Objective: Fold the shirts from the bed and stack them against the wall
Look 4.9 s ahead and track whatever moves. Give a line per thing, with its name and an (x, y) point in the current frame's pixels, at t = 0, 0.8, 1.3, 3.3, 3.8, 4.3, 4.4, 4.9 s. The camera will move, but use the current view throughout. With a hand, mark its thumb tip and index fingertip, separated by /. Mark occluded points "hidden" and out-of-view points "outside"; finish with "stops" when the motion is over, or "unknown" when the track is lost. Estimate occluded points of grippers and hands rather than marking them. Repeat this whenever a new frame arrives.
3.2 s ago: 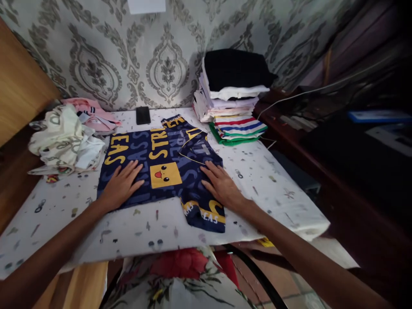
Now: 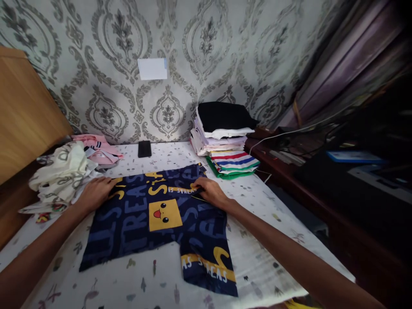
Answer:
navy shirt with yellow lettering: (162, 210) (162, 210) (163, 208) (157, 193) (154, 194) (154, 194) (156, 194) (157, 195)
left hand: (115, 189)/(118, 185) (134, 184)/(136, 180) (128, 186)/(124, 175) (116, 203)/(112, 199) (115, 204)/(111, 203) stops
right hand: (200, 188)/(192, 188) (203, 165)/(198, 162) (179, 174)/(183, 166) (202, 184)/(203, 182) (205, 183)/(197, 183) (218, 185)/(220, 193) (216, 202)/(222, 205) (219, 200)/(223, 205)

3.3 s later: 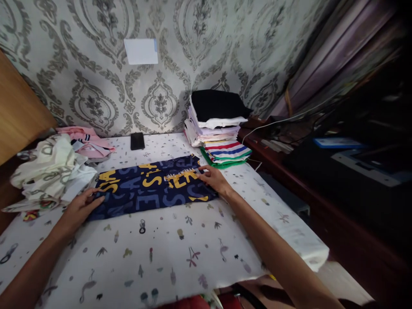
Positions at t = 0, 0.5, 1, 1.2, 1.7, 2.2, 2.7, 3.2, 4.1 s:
right hand: (197, 174)/(197, 172) (200, 173)/(191, 173) (212, 174)/(214, 182) (210, 191)/(216, 193) (213, 189)/(217, 193) (198, 175)/(198, 174) (196, 170)/(195, 172) (175, 181)/(174, 172) (176, 181)/(174, 170)

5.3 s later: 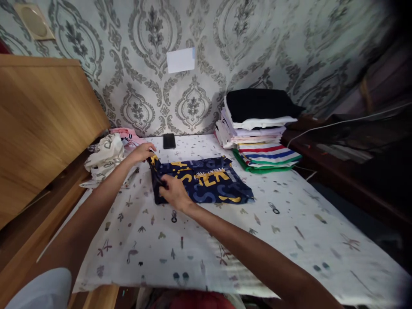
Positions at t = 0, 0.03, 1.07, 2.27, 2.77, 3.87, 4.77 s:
navy shirt with yellow lettering: (194, 181) (196, 180) (202, 181) (205, 181) stops
left hand: (154, 155)/(156, 153) (157, 154)/(160, 152) (190, 169)/(192, 166) (172, 162)/(171, 163) (168, 159)/(170, 159) (176, 196)/(178, 193) (159, 211)/(170, 202)
right hand: (161, 188)/(158, 187) (165, 188)/(162, 187) (200, 190)/(196, 186) (178, 175)/(180, 166) stops

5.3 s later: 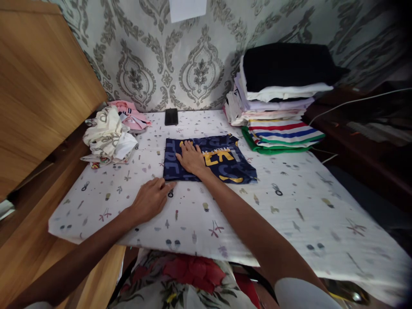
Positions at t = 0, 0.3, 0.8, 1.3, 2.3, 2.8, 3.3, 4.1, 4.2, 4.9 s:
navy shirt with yellow lettering: (207, 160) (207, 159) (206, 159) (207, 160) (207, 160) (207, 160) (205, 158) (181, 160) (183, 160) (196, 165)
left hand: (163, 192)/(174, 185) (165, 190)/(176, 178) (155, 192)/(163, 180) (154, 183)/(157, 183) (161, 186)/(166, 181) (158, 187)/(164, 188) (169, 142)/(166, 145) (150, 136)/(147, 135) (152, 132)/(150, 130) (210, 137)/(209, 138)

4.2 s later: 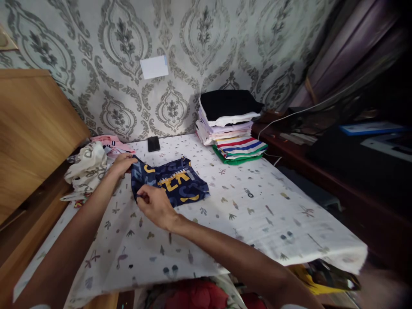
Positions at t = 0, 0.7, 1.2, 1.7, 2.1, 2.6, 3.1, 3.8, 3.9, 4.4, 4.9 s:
navy shirt with yellow lettering: (169, 182) (183, 185) (185, 181) (182, 184) (182, 184) (182, 183) (181, 182) (184, 183) (184, 183) (175, 185) (194, 174)
left hand: (138, 161)/(135, 159) (189, 158)/(188, 159) (188, 176)/(190, 168) (183, 182)/(181, 172) (169, 161)/(166, 164) (165, 160)/(164, 163) (178, 204)/(176, 200) (170, 176)/(162, 178) (173, 180)/(165, 182) (160, 180)/(158, 181) (179, 175)/(173, 166)
right hand: (139, 200)/(136, 200) (201, 186)/(206, 185) (204, 173)/(199, 171) (181, 167)/(180, 161) (179, 168)/(180, 161) (178, 169)/(179, 162) (178, 170)/(179, 162) (183, 163)/(182, 155) (181, 164)/(180, 155) (190, 169)/(191, 168) (215, 159)/(211, 157)

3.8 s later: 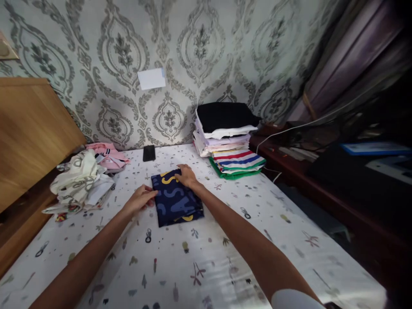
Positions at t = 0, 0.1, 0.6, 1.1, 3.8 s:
navy shirt with yellow lettering: (176, 197) (176, 197) (165, 201) (185, 191) (236, 162)
cream shirt with gray script: (76, 179) (76, 179) (76, 179) (76, 179) (149, 192)
left hand: (160, 190)/(153, 191) (164, 194)/(156, 195) (150, 194)/(148, 194) (169, 190)/(164, 179) (129, 168)/(132, 171)
right hand: (177, 174)/(177, 166) (175, 176)/(175, 166) (184, 182)/(185, 181) (209, 174)/(205, 170) (173, 188)/(170, 180)

